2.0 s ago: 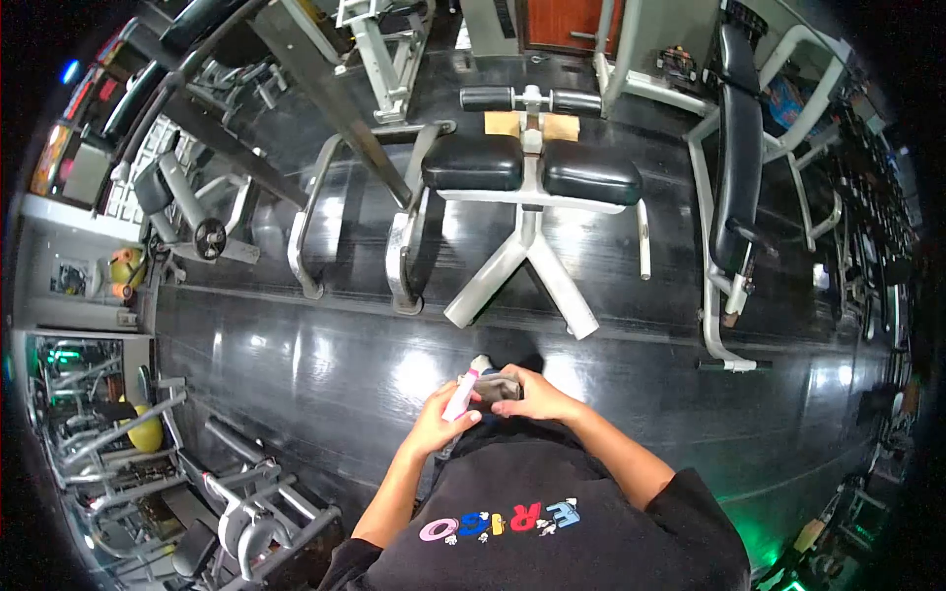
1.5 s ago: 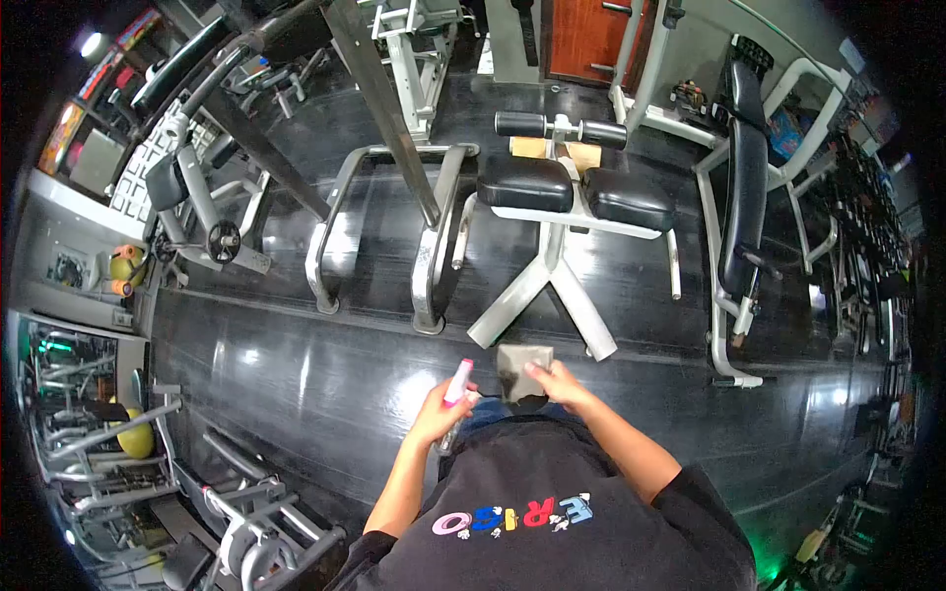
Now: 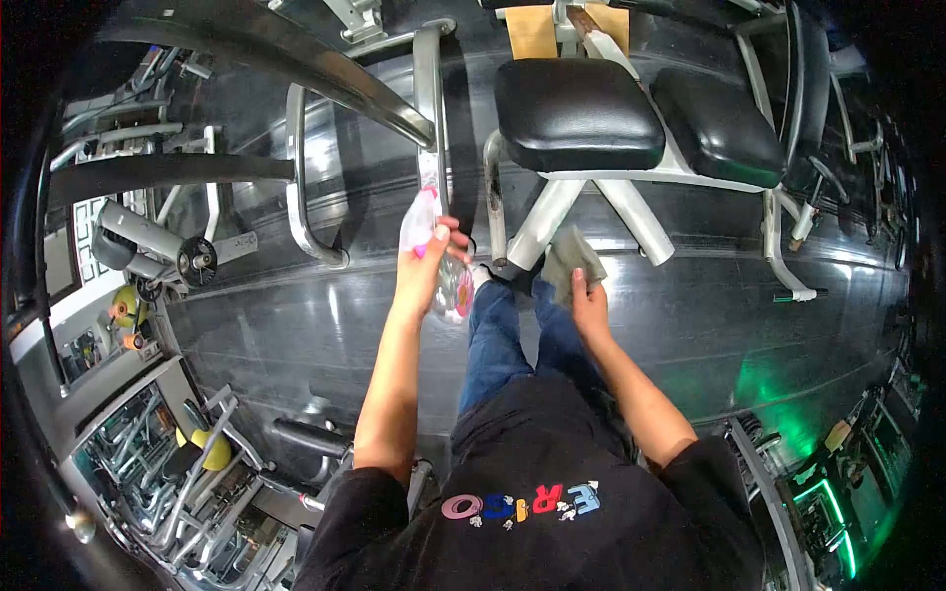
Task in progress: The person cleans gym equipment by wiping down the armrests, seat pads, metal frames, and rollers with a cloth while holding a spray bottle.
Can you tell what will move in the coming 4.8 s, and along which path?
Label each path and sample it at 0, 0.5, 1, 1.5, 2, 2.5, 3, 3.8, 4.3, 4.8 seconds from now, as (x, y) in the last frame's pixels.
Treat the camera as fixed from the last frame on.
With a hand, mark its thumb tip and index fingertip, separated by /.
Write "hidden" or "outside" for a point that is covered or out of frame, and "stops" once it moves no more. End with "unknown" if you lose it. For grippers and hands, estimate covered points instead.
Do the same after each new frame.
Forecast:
clear spray bottle with pink and white nozzle: (442, 263) (431, 334) (440, 334) (434, 329) (424, 335) (416, 334) (417, 329) (433, 327) (435, 326) (443, 335)
grey cleaning cloth: (571, 264) (465, 192) (470, 261) (462, 137) (461, 165) (461, 142) (522, 247) (488, 168) (526, 300) (484, 231)
left hand: (443, 226)/(453, 221) (433, 300)/(437, 301) (446, 308)/(440, 289) (436, 306)/(439, 304) (429, 315)/(420, 296) (421, 313)/(425, 310) (427, 311)/(429, 308) (449, 326)/(446, 319) (454, 328)/(450, 318) (461, 340)/(456, 331)
right hand: (573, 271)/(570, 271) (471, 209)/(478, 200) (483, 279)/(483, 261) (466, 147)/(476, 136) (469, 176)/(467, 152) (465, 149)/(474, 138) (530, 242)/(536, 231) (501, 154)/(496, 158) (535, 280)/(526, 274) (521, 213)/(498, 210)

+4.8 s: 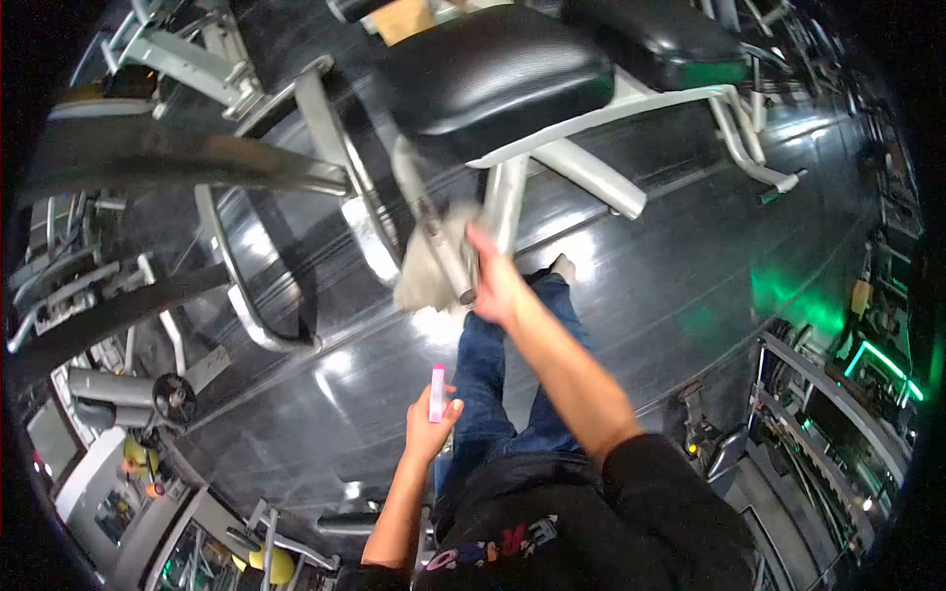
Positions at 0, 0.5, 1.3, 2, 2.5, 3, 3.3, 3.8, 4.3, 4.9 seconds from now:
clear spray bottle with pink and white nozzle: (439, 403) (529, 343) (752, 200) (714, 154) (737, 167) (744, 157) (742, 160) (715, 194) (707, 210) (732, 216)
grey cleaning cloth: (435, 266) (595, 305) (703, 295) (762, 179) (701, 49) (750, 143) (736, 85) (746, 124) (774, 120) (762, 190)
left hand: (461, 402)/(451, 392) (553, 340)/(535, 326) (769, 199)/(753, 196) (731, 155)/(715, 164) (751, 164)/(732, 167) (755, 151)/(732, 152) (756, 157)/(730, 155) (731, 186)/(705, 187) (726, 204)/(699, 202) (751, 220)/(730, 208)
right hand: (469, 225)/(441, 233) (615, 292)/(598, 289) (716, 285)/(701, 285) (776, 175)/(762, 175) (708, 60)/(692, 48) (756, 144)/(743, 135) (750, 108)/(738, 88) (761, 160)/(752, 140) (788, 150)/(776, 127) (774, 222)/(765, 204)

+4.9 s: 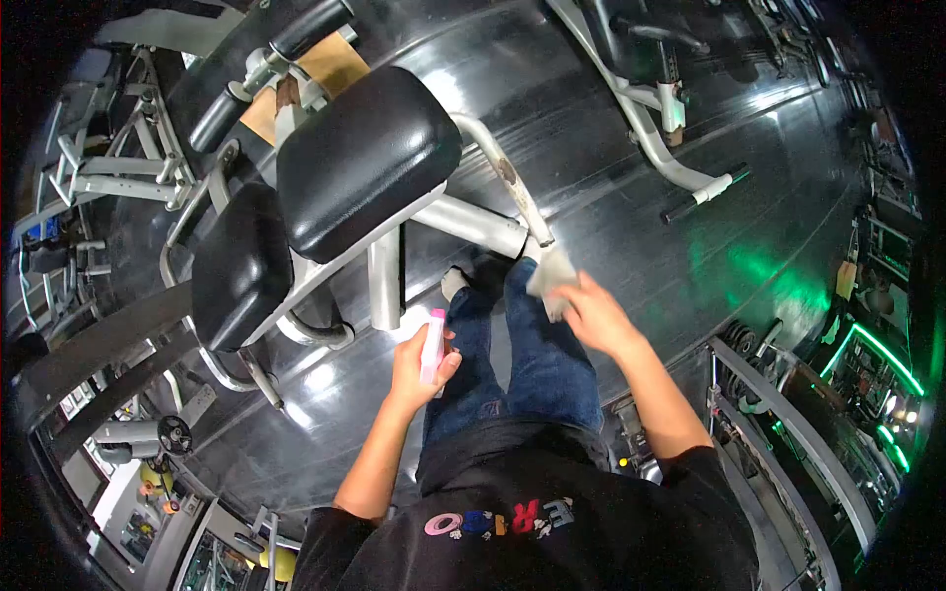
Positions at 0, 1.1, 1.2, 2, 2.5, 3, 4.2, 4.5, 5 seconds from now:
clear spray bottle with pink and white nozzle: (433, 355) (501, 511) (539, 513) (843, 356) (813, 243) outside outside (282, 82) (275, 94)
grey cleaning cloth: (553, 276) (599, 451) (614, 449) (798, 315) (817, 190) (751, 98) outside outside (241, 33)
left hand: (461, 354)/(447, 338) (549, 543)/(542, 493) (574, 546)/(567, 494) (852, 384)/(839, 351) (838, 249)/(815, 215) outside outside (203, 135)/(228, 142) (229, 149)/(256, 139)
right hand: (570, 314)/(554, 295) (638, 456)/(607, 409) (629, 464)/(620, 403) (834, 297)/(789, 276) (831, 199)/(815, 170) (760, 86)/(743, 78) outside outside (234, 32)/(244, 35)

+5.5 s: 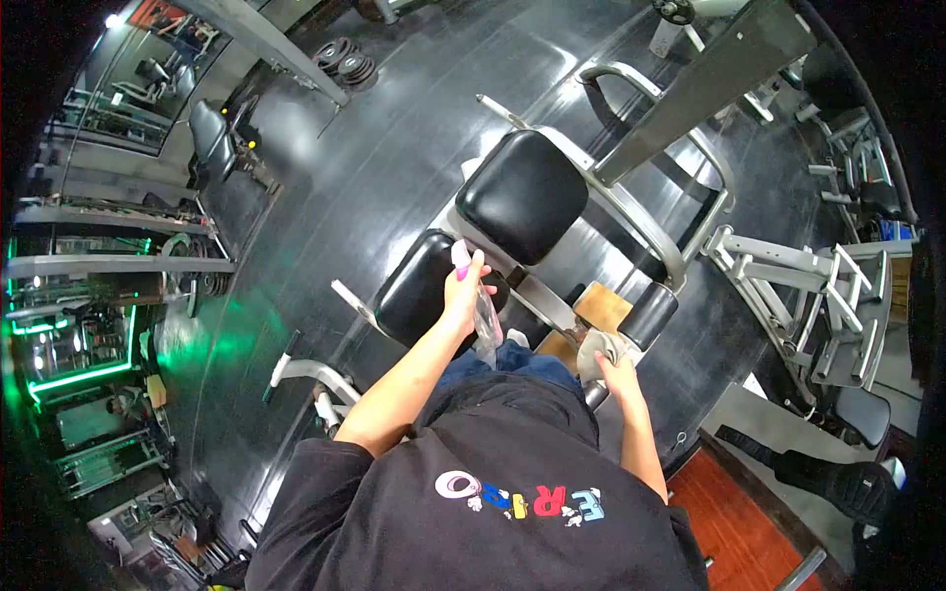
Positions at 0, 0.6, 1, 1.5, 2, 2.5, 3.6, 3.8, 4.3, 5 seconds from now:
clear spray bottle with pink and white nozzle: (479, 307) (498, 335) (410, 307) (406, 309) (402, 312) (403, 312) (411, 312) (414, 315) (412, 314) (403, 337)
grey cleaning cloth: (602, 353) (594, 351) (544, 281) (451, 220) (486, 257) (398, 201) (433, 248) (415, 251) (553, 313) (495, 334)
left hand: (479, 252)/(482, 263) (504, 296)/(507, 313) (398, 269)/(413, 275) (407, 279)/(416, 280) (414, 287)/(421, 287) (417, 293)/(424, 293) (414, 279)/(422, 285) (416, 280)/(424, 287) (416, 277)/(424, 285) (391, 307)/(401, 308)
right hand: (596, 355)/(602, 345) (593, 350)/(596, 343) (538, 285)/(548, 299) (447, 222)/(450, 215) (500, 267)/(483, 249) (418, 212)/(405, 197) (433, 251)/(427, 232) (436, 261)/(421, 243) (556, 314)/(558, 297) (512, 334)/(502, 324)

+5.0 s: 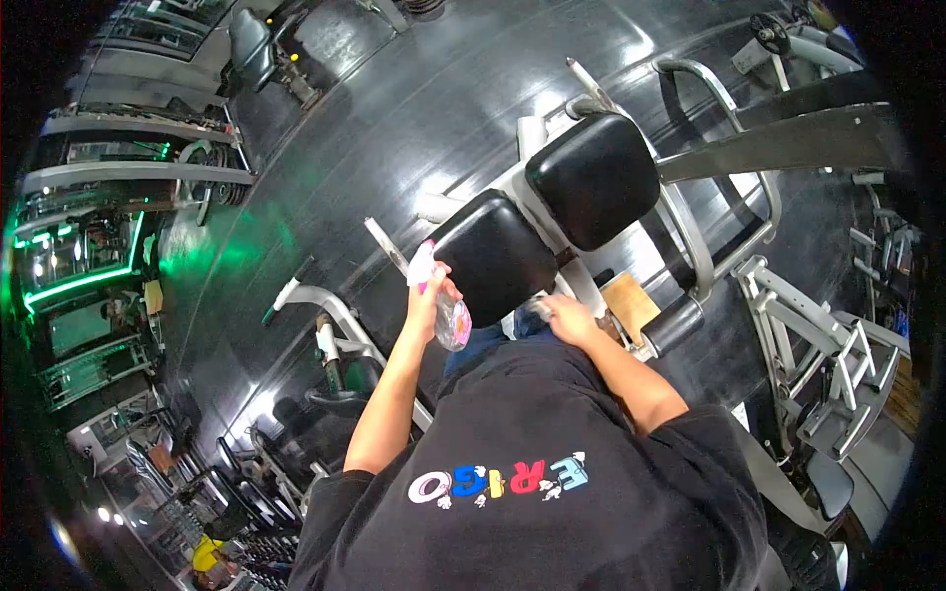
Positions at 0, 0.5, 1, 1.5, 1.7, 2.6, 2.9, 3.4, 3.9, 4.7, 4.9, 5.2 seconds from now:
clear spray bottle with pink and white nozzle: (443, 303) (471, 284) (472, 282) (476, 286) (490, 334) (550, 326) (566, 345) (552, 326) (500, 301) stops
grey cleaning cloth: (532, 312) (572, 261) (529, 215) (577, 356) (556, 366) (513, 407) (526, 403) (595, 340) (563, 269) (593, 282) (594, 309) (571, 278)
left hand: (439, 269)/(446, 270) (494, 255)/(495, 252) (494, 255)/(495, 259) (495, 258)/(498, 263) (517, 320)/(510, 325) (568, 311)/(563, 316) (589, 334)/(578, 338) (569, 318)/(556, 309) (511, 281)/(503, 276) stops
right hand: (549, 317)/(541, 304) (571, 260)/(572, 254) (535, 234)/(530, 208) (584, 352)/(582, 344) (560, 367)/(561, 363) (517, 415)/(522, 409) (532, 412)/(534, 405) (593, 350)/(599, 342) (559, 286)/(566, 271) (578, 291)/(583, 271) (575, 316)/(591, 297) (550, 297)/(561, 269)

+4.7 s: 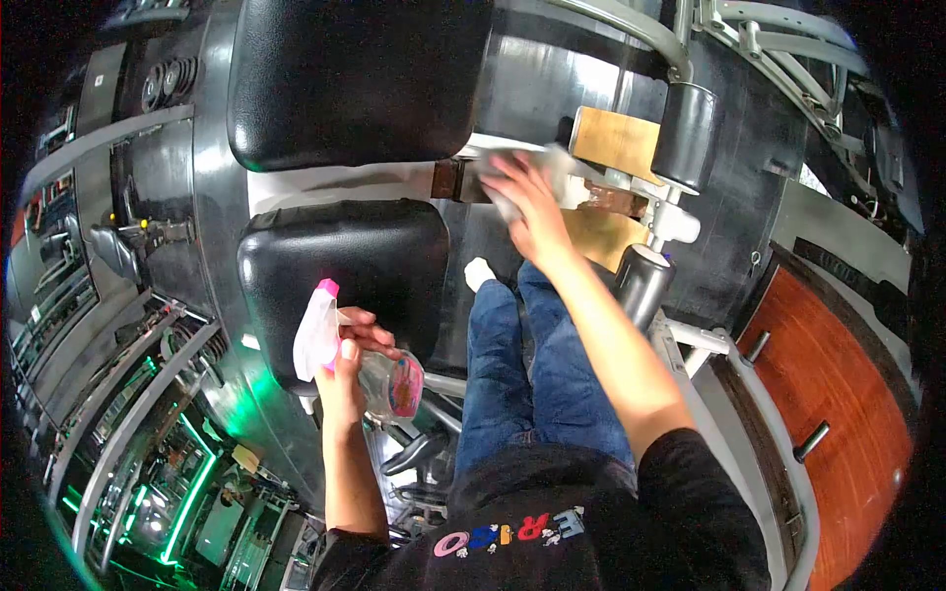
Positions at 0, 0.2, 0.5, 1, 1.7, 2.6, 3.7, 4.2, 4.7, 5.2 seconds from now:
clear spray bottle with pink and white nozzle: (367, 366) (364, 368) (366, 376) (369, 385) (504, 404) (602, 385) (558, 371) (605, 333) (597, 320) (595, 314)
grey cleaning cloth: (525, 174) (563, 203) (485, 199) (514, 219) (590, 363) (691, 351) (636, 323) (687, 258) (674, 307) (656, 349)
left hand: (349, 339)/(364, 315) (347, 348)/(363, 320) (344, 356)/(364, 319) (343, 372)/(362, 326) (523, 405)/(529, 376) (631, 367)/(612, 374) (585, 347)/(574, 340) (621, 302)/(616, 302) (614, 292)/(609, 292) (607, 285)/(608, 281)
right hand: (515, 206)/(496, 173) (547, 232)/(545, 191) (483, 245)/(456, 203) (530, 206)/(516, 193) (608, 362)/(605, 348) (708, 353)/(704, 342) (624, 327)/(622, 314) (688, 275)/(691, 259) (682, 303)/(689, 281) (663, 343)/(666, 323)

